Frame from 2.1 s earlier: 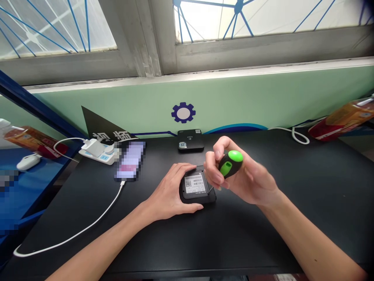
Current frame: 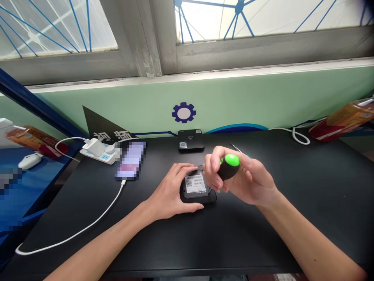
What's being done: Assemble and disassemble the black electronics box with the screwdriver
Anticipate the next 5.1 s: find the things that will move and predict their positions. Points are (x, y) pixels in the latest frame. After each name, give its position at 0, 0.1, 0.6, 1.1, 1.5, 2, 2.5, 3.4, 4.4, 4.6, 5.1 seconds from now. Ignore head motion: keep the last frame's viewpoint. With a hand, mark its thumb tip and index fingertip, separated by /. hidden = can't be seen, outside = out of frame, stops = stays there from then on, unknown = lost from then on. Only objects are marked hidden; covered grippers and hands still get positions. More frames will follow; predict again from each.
lime green and black screwdriver: (227, 169) (227, 170) (226, 173) (226, 173) (224, 170) (227, 170) (227, 172) (228, 174) stops
right hand: (242, 151)/(216, 171) (239, 156)/(217, 173) (239, 157)/(217, 176) (239, 161)/(216, 176) (242, 157)/(215, 170) (241, 154)/(217, 171) (243, 154)/(217, 174) (241, 175)/(220, 171) (243, 172)/(222, 172) (244, 152)/(218, 179) (243, 161)/(221, 178)

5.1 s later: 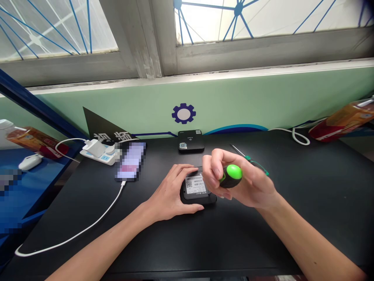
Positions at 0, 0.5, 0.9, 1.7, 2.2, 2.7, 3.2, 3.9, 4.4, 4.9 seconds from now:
black electronics box with white label: (198, 186) (198, 186) (197, 186) (198, 186) (198, 186) (198, 186) (198, 194) (198, 197) (198, 193) (198, 187)
lime green and black screwdriver: (228, 177) (226, 176) (224, 175) (227, 176) (227, 175) (239, 168) (237, 156) (232, 161) (234, 164) (233, 167)
left hand: (202, 209)/(200, 178) (202, 209)/(200, 177) (202, 209)/(199, 177) (202, 208)/(200, 176) (202, 209)/(200, 176) (202, 209)/(200, 171) (202, 224)/(205, 175) (194, 219)/(208, 183) (193, 218)/(214, 187) (199, 208)/(209, 185)
right hand: (242, 162)/(220, 180) (238, 173)/(219, 170) (237, 165)/(218, 178) (237, 164)/(220, 182) (239, 165)/(221, 182) (264, 146)/(230, 175) (267, 132)/(234, 154) (247, 141)/(226, 160) (251, 138)/(226, 167) (250, 145)/(225, 169)

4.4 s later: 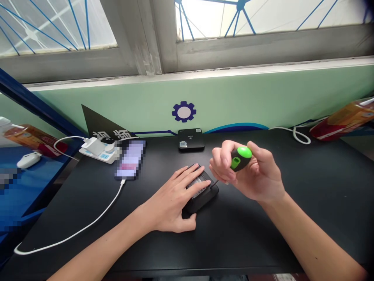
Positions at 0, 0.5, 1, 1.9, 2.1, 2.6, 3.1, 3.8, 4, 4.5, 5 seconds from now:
lime green and black screwdriver: (236, 162) (235, 165) (235, 173) (236, 174) (235, 175) (235, 178) (233, 175) (230, 175) stops
left hand: (193, 217)/(215, 185) (199, 206)/(210, 183) (201, 211)/(211, 183) (199, 208)/(206, 178) stops
right hand: (254, 135)/(227, 166) (253, 143)/(226, 167) (255, 158)/(223, 171) (252, 173)/(227, 169) (250, 155)/(228, 182) (249, 159)/(225, 181) (247, 159)/(227, 176) (244, 153)/(219, 178) (243, 165)/(222, 174) (242, 169)/(222, 173) (242, 172)/(221, 175)

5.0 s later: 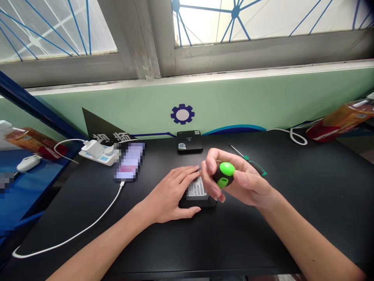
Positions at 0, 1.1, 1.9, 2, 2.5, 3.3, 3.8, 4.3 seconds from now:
right hand: (236, 173)/(216, 176) (237, 174)/(217, 171) (238, 163)/(215, 184) (236, 169)/(216, 178) (237, 165)/(217, 181) (236, 169)/(218, 181) (233, 171)/(215, 182) (234, 160)/(216, 186)

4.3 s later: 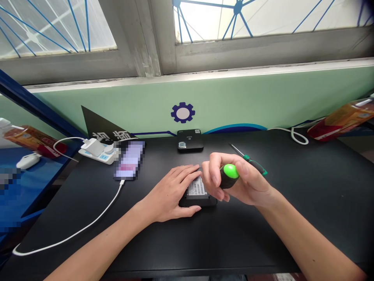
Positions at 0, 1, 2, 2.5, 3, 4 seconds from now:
lime green and black screwdriver: (226, 178) (225, 180) (225, 177) (226, 177) (240, 164) (236, 161)
left hand: (200, 209)/(204, 179) (201, 208)/(204, 179) (200, 209)/(204, 176) (201, 209)/(205, 175) (200, 208)/(204, 175) (199, 210)/(202, 170)
right hand: (236, 159)/(217, 185) (238, 168)/(215, 190) (241, 166)/(214, 185) (240, 184)/(216, 179) (241, 166)/(227, 183) (233, 163)/(233, 154)

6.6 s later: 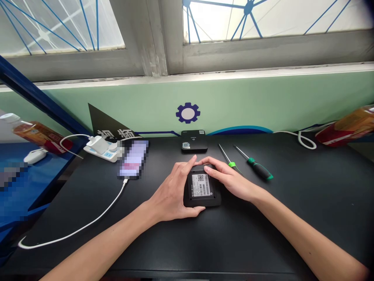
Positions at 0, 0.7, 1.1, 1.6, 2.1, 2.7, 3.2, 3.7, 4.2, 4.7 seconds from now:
left hand: (201, 207)/(198, 157) (201, 208)/(200, 157) (202, 209)/(203, 162) (202, 212)/(202, 161) (202, 213)/(203, 164) (203, 214)/(204, 163) (203, 213)/(204, 162) (202, 211)/(203, 161) (200, 208)/(200, 160) (201, 206)/(199, 159)
right hand: (204, 167)/(199, 168) (204, 166)/(198, 167) (209, 163)/(198, 167) (214, 174)/(201, 170) (219, 179)/(206, 171) (219, 180)/(206, 171) (217, 178)/(204, 171) (214, 175)/(203, 172) (214, 170)/(204, 162) (239, 151)/(243, 142)

